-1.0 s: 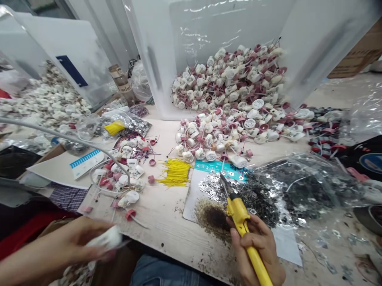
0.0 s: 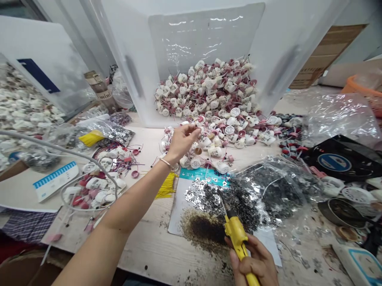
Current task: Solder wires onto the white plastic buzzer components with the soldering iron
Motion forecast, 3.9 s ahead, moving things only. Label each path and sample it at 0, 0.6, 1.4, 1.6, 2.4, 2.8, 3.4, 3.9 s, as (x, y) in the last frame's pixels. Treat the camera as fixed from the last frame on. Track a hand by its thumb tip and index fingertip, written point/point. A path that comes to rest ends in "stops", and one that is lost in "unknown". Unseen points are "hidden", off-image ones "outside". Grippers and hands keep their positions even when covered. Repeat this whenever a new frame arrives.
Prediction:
yellow soldering iron: (240, 245) (219, 245) (223, 247) (219, 247) (227, 254) (267, 264) (226, 248) (233, 257)
white plastic buzzer: (197, 137) (196, 240) (204, 255) (202, 251) (200, 243) stops
left hand: (200, 130)/(200, 134) (183, 227)/(182, 228) (192, 247)/(194, 250) (167, 220)/(168, 228) (209, 145)/(211, 150) (211, 189)/(214, 197) (206, 238)/(203, 223) (203, 216)/(203, 221)
right hand: (235, 252)/(241, 277) (199, 247)/(211, 260) (208, 260)/(220, 270) (207, 253)/(212, 263) (217, 258)/(220, 270) (237, 244)/(244, 268) (212, 248)/(221, 265) (223, 252)/(227, 265)

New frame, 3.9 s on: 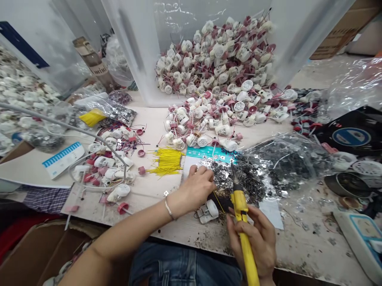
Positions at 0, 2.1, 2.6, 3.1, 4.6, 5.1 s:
yellow soldering iron: (242, 221) hidden hidden (235, 230) (246, 216) (250, 216)
left hand: (211, 189)/(210, 194) (200, 218)/(202, 222) (199, 218)/(201, 223) (200, 218)/(202, 222) (206, 137)/(210, 139) (191, 107)/(189, 103)

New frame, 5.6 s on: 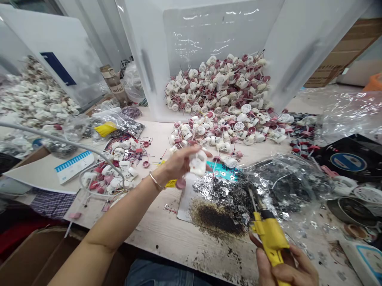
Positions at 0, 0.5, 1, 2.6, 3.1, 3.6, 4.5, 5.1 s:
yellow soldering iron: (273, 248) (235, 234) (243, 251) hidden hidden outside (225, 230) (235, 238)
white plastic buzzer: (198, 163) (217, 234) (219, 233) (219, 233) (219, 233) (219, 234) (212, 226) (208, 239)
left hand: (203, 146)/(213, 158) (221, 223)/(225, 217) (193, 249)/(195, 255) (208, 238)/(210, 242) (208, 238)/(210, 243) (212, 242)/(209, 232) (205, 209)/(205, 214) (201, 210)/(201, 212)
right hand: (256, 248)/(270, 277) (227, 236)/(232, 246) (234, 254)/(241, 271) unknown

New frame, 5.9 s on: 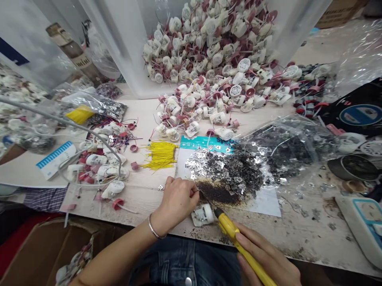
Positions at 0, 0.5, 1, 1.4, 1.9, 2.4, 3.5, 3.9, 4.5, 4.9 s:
yellow soldering iron: (232, 233) (239, 223) (232, 218) (251, 222) (222, 217) (222, 222) (229, 234) (255, 232) (237, 220) (258, 222)
white plastic buzzer: (204, 215) (204, 215) (213, 220) (212, 220) (208, 216) (202, 221) (202, 221) (202, 221) (213, 219) (214, 219)
left hand: (194, 192)/(195, 198) (196, 191)/(196, 197) (167, 163)/(167, 163) (181, 175)/(179, 178) (192, 213)/(184, 209) (191, 196)/(193, 202) (190, 193)/(190, 203) (191, 193)/(191, 202) (173, 167)/(173, 168) (170, 162)/(172, 163)
right hand: (245, 251)/(236, 235) (233, 236)/(230, 236) (224, 225)/(225, 232) (243, 229)/(245, 240) (217, 223)/(214, 225) (223, 236)/(224, 231) (240, 252)/(233, 238) (244, 246)/(244, 243) (227, 225)/(230, 235) (249, 230)/(252, 243)

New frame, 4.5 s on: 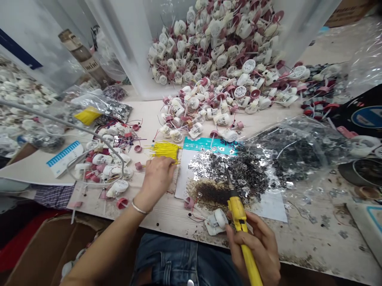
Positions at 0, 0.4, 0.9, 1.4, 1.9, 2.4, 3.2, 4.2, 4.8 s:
yellow soldering iron: (240, 223) (263, 226) (256, 215) (255, 229) (245, 236) (245, 235) (266, 235) (243, 210) (238, 206)
white plastic buzzer: (216, 222) (217, 222) (217, 222) (217, 222) (217, 222) (217, 222) (217, 222) (220, 209) (216, 201)
short yellow wire: hidden hidden (198, 169) (210, 182) (209, 187) (210, 187) (207, 191) (198, 204) (189, 202)
left hand: (176, 168)/(176, 169) (173, 163)/(175, 164) (199, 171)/(200, 171) (208, 187)/(208, 189) (208, 190)/(205, 194) (208, 190)/(206, 195) (206, 194)/(204, 190) (199, 212)/(200, 211) (190, 207)/(190, 206)
right hand: (230, 228)/(233, 239) (252, 235)/(256, 248) (245, 219)/(248, 229) (260, 246)/(262, 233) (256, 258)/(250, 241) (256, 257)/(250, 240) (255, 244)/(259, 232) (225, 210)/(237, 219) (219, 205)/(229, 216)

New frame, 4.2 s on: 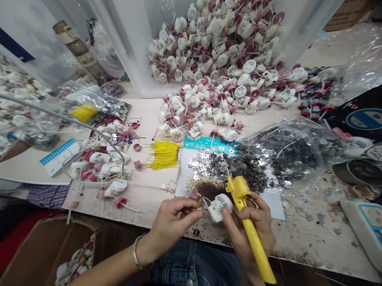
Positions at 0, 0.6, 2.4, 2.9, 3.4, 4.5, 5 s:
yellow soldering iron: (243, 208) (239, 204) hidden hidden (228, 216) (232, 195) (248, 199)
white plastic buzzer: (220, 207) (216, 200) (204, 203) (204, 203) (205, 203) hidden hidden
short yellow wire: (199, 203) (189, 201) (195, 201) (195, 202) (196, 202) hidden hidden
left hand: (200, 210)/(201, 210) (191, 206)/(190, 205) (195, 206)/(196, 215) (195, 206)/(196, 214) (195, 205)/(195, 214) (164, 195)/(168, 188) (202, 83)/(200, 87)
right hand: (225, 208)/(237, 217) (220, 203)/(229, 214) unknown

